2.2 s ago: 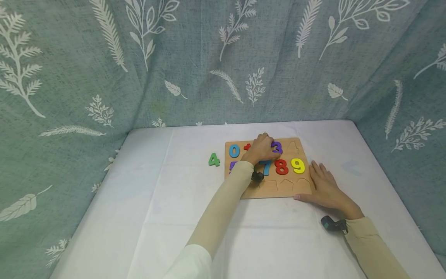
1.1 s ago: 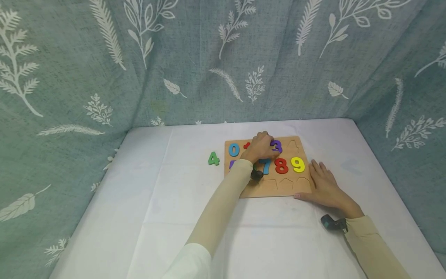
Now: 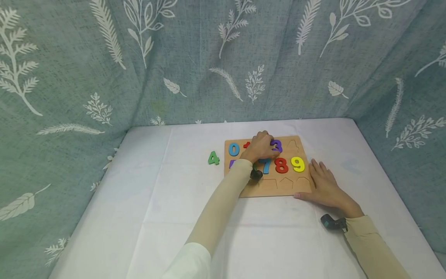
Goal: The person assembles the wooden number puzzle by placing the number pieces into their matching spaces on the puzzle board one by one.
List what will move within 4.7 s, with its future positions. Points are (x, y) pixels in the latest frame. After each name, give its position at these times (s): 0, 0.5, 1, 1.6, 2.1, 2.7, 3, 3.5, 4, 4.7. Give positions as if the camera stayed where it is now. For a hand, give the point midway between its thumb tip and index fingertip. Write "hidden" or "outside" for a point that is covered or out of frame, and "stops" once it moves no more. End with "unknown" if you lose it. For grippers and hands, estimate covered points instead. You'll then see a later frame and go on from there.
green wooden number 4: (213, 158) (213, 158) (213, 158) (213, 158) (213, 158) (213, 158) (212, 157) (210, 156) (213, 150) (229, 139)
left hand: (267, 147) (262, 137) (221, 130) (200, 146) (204, 157) (206, 159) (204, 160) (202, 159) (205, 153) (222, 143)

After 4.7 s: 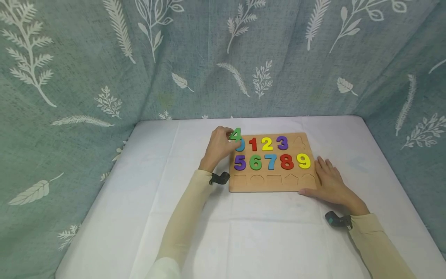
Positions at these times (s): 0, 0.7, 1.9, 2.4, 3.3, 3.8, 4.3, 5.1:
green wooden number 4: (236, 135) (257, 130) (287, 134) (294, 137) (299, 142) (300, 142) (301, 142) hidden
left hand: (229, 138) (251, 134) (280, 137) (285, 140) (289, 146) stops

